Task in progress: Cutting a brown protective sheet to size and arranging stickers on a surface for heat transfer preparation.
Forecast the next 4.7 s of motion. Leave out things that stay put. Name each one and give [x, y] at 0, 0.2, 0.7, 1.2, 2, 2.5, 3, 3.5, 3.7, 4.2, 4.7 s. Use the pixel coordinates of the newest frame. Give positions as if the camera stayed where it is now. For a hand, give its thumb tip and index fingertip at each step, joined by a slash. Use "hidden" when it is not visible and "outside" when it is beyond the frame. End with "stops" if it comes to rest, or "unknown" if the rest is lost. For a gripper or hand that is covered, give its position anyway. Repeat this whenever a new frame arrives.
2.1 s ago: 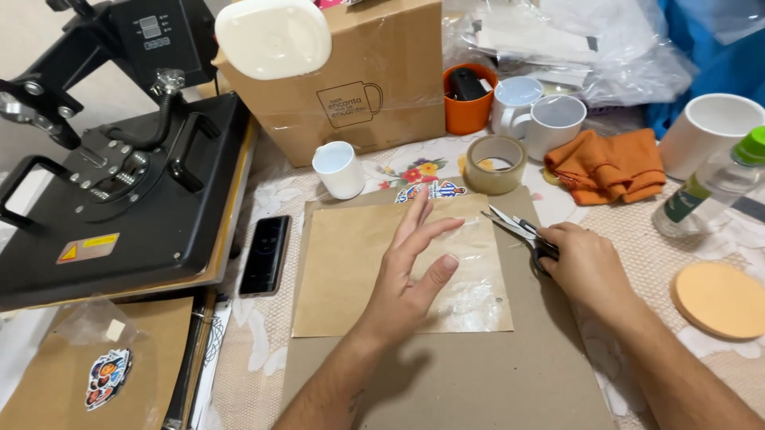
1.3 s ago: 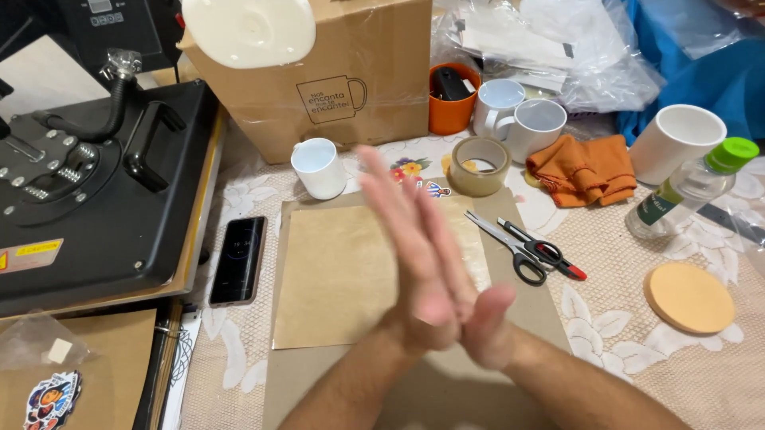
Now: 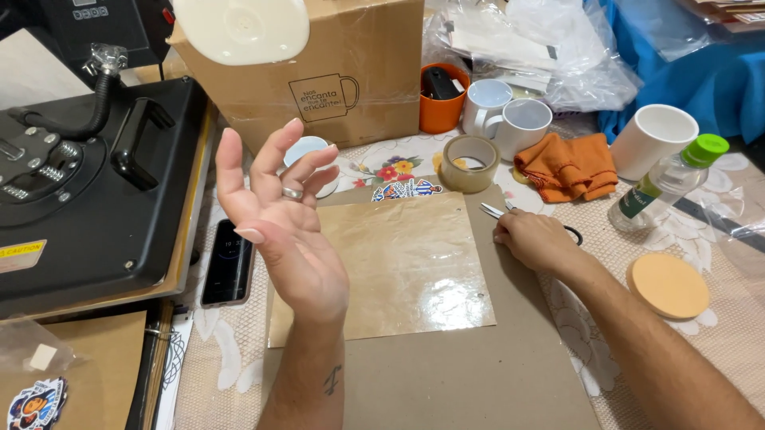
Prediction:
left hand: [246, 230]/[233, 138] [288, 211]/[268, 136] [484, 246]/[457, 163] [495, 275]/[464, 176] [463, 269]/[444, 162] [490, 233]/[497, 188] [417, 195]/[477, 168] [395, 200]/[344, 133] [375, 211]/[337, 161] [422, 335]/[420, 301] [418, 336]/[420, 302]
right hand: [496, 233]/[503, 241] [502, 222]/[503, 226] [490, 230]/[491, 246] [481, 208]/[468, 200] [532, 212]/[448, 160] [576, 130]/[587, 98] [463, 220]/[459, 209] [631, 380]/[591, 363] outside [469, 324]/[438, 293] [514, 312]/[477, 281]

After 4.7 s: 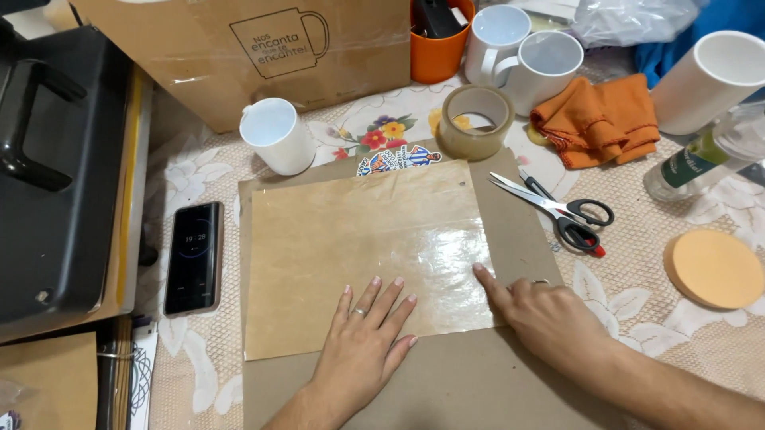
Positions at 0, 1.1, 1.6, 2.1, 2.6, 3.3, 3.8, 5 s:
right hand: [522, 302]/[479, 268] [489, 269]/[463, 233] [483, 264]/[465, 233] [511, 247]/[492, 226] [516, 253]/[493, 221] [507, 257]/[490, 249] [536, 245]/[507, 216] [496, 265]/[482, 242]

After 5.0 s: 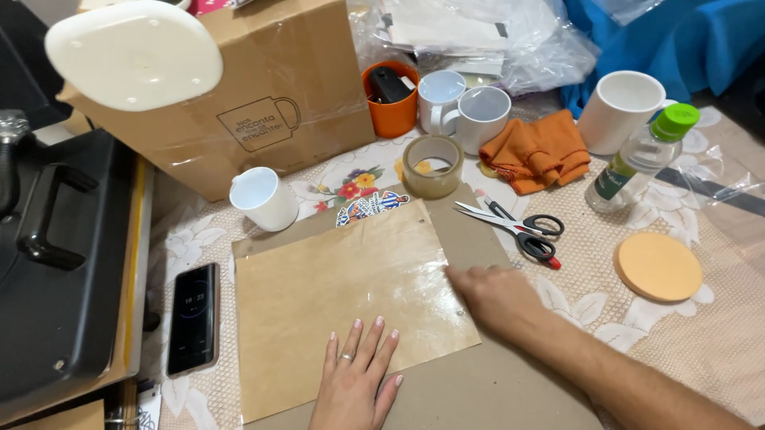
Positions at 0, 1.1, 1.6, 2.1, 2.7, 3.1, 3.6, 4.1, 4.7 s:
glossy brown sheet with punched holes: [347, 306] [340, 276] [332, 286] [228, 280] [204, 266] [194, 279] [247, 294] [255, 307] [288, 307]
black-handled scissors: [516, 228] [516, 228] [516, 228] [516, 228] [514, 231] [507, 244] [530, 292] [519, 289] [502, 339]
left hand: [399, 377]/[396, 333] [383, 415]/[416, 403] [357, 367]/[374, 411] [322, 359]/[351, 375] [305, 368]/[338, 372] [306, 371]/[338, 379] [337, 376]/[369, 392] [335, 382]/[359, 400] [359, 388]/[379, 413]
right hand: [472, 288]/[456, 268] [468, 280]/[450, 270] [477, 282]/[473, 287] [527, 231]/[514, 213] [537, 244]/[526, 214] [515, 265]/[528, 239] [486, 283]/[469, 247] [492, 327]/[495, 305] [507, 298]/[489, 289]

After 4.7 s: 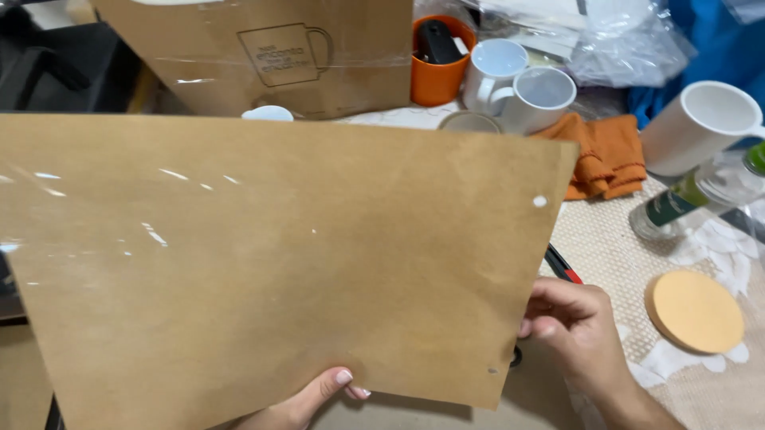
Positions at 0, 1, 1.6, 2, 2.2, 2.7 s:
glossy brown sheet with punched holes: [285, 269] [252, 250] [263, 250] [270, 257] [275, 258] [272, 263]
black-handled scissors: [516, 356] [491, 334] [502, 345] stops
left hand: [344, 371]/[360, 401] [321, 347]/[344, 377] [328, 365]/[352, 399] [332, 375]/[355, 406] [335, 375]/[356, 406] [339, 375]/[360, 404]
right hand: [534, 314]/[511, 297] [507, 344]/[492, 307] [470, 362]/[470, 338] [463, 365]/[466, 336] [463, 369]/[470, 341] [461, 362]/[467, 337]

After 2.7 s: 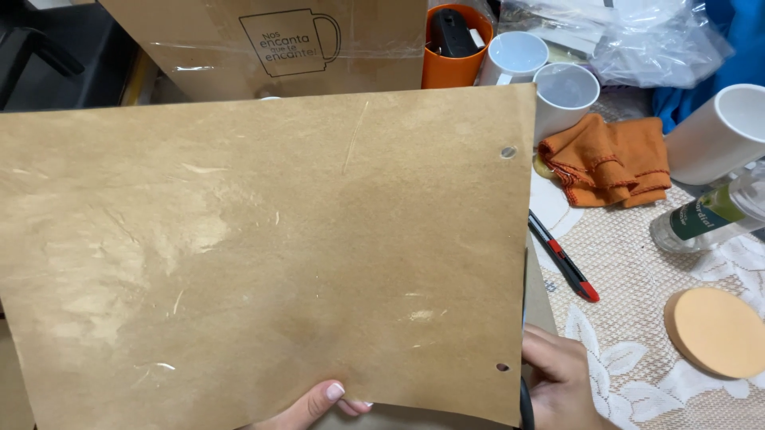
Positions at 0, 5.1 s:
glossy brown sheet with punched holes: [273, 263] [410, 291]
left hand: [341, 383]/[362, 413] [362, 392]/[337, 420]

